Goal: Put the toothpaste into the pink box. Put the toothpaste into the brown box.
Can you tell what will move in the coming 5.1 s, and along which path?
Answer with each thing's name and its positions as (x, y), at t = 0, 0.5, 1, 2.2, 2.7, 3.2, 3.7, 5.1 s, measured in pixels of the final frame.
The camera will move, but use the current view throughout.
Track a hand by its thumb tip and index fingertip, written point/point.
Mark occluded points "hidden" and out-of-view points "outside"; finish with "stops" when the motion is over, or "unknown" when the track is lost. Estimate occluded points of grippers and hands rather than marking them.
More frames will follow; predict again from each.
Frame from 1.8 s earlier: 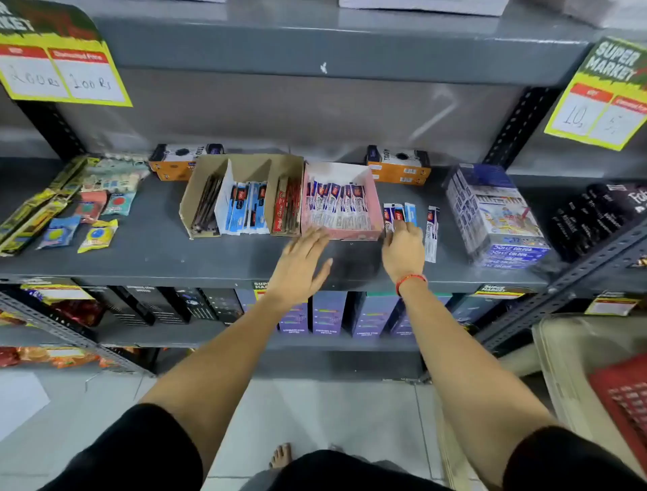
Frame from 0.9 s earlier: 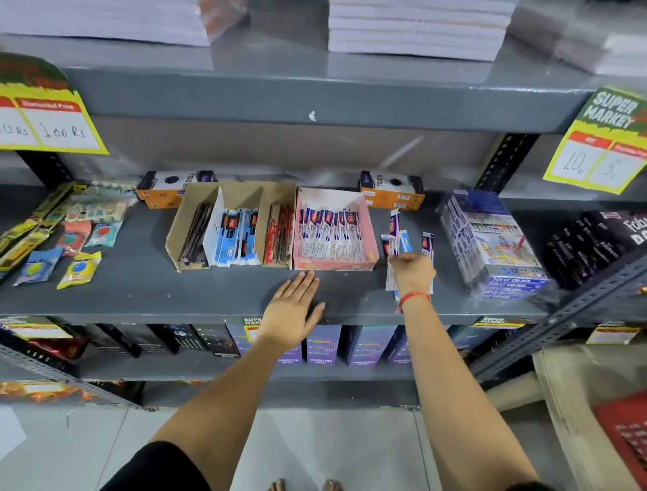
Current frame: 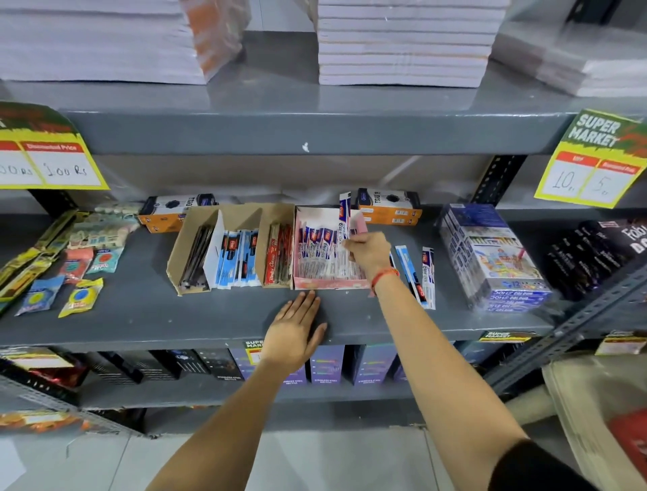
white toothpaste packet: (344, 229) (342, 245) hidden hidden hidden hidden hidden hidden
blue toothpaste packet: (393, 265) (393, 265) (393, 265) (313, 261) (265, 240) (211, 251) (214, 252) (219, 263)
left hand: (322, 323)/(315, 297) (323, 321)/(315, 299) (323, 322)/(315, 300) (322, 321)/(311, 301) (251, 316)/(243, 300) (231, 324)/(225, 308) stops
right hand: (345, 241)/(346, 242) (336, 258)/(344, 252) (401, 253)/(399, 257) (310, 261)/(314, 265) (273, 238)/(275, 238) (230, 239)/(231, 245) (245, 238)/(237, 247) (241, 257)/(238, 257)

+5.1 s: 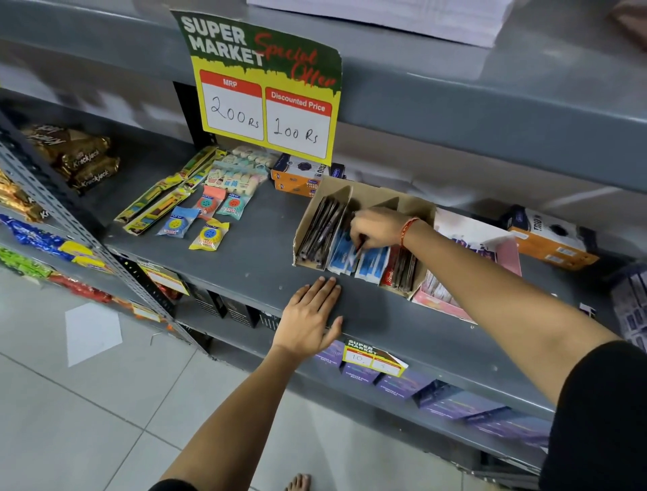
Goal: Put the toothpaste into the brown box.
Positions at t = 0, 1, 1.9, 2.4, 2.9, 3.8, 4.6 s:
blue toothpaste packet: (561, 337) (561, 337) (561, 337) (547, 334) (533, 332) (518, 357) (447, 289)
left hand: (339, 317)/(333, 292) (339, 317)/(334, 294) (333, 318)/(333, 296) (349, 315)/(343, 293) (353, 317)/(346, 293) stops
right hand: (363, 247)/(359, 244) (380, 229)/(376, 229) (374, 247)/(367, 242) (554, 322)/(540, 313) (551, 335)/(557, 330) (525, 367)/(526, 358) (443, 284)/(459, 287)

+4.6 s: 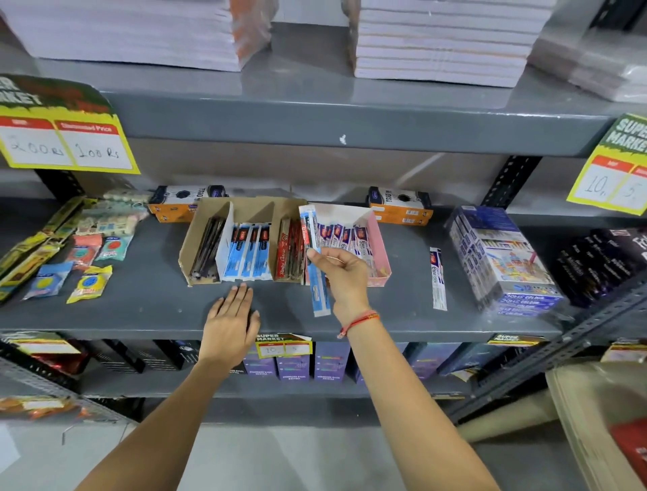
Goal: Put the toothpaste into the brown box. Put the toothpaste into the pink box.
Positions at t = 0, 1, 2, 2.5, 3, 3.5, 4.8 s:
blue toothpaste packet: (314, 260) (239, 246) hidden hidden hidden hidden hidden
white toothpaste packet: (438, 278) (438, 278) (438, 278) (438, 278) (426, 268) (350, 273) (334, 238)
left hand: (256, 312)/(247, 296) (242, 315)/(229, 299) stops
right hand: (310, 257)/(319, 255) (245, 245)/(252, 249) (308, 225)/(309, 222) (431, 274)/(445, 274) (425, 279)/(439, 276) (346, 284)/(348, 279) (325, 253)/(332, 252)

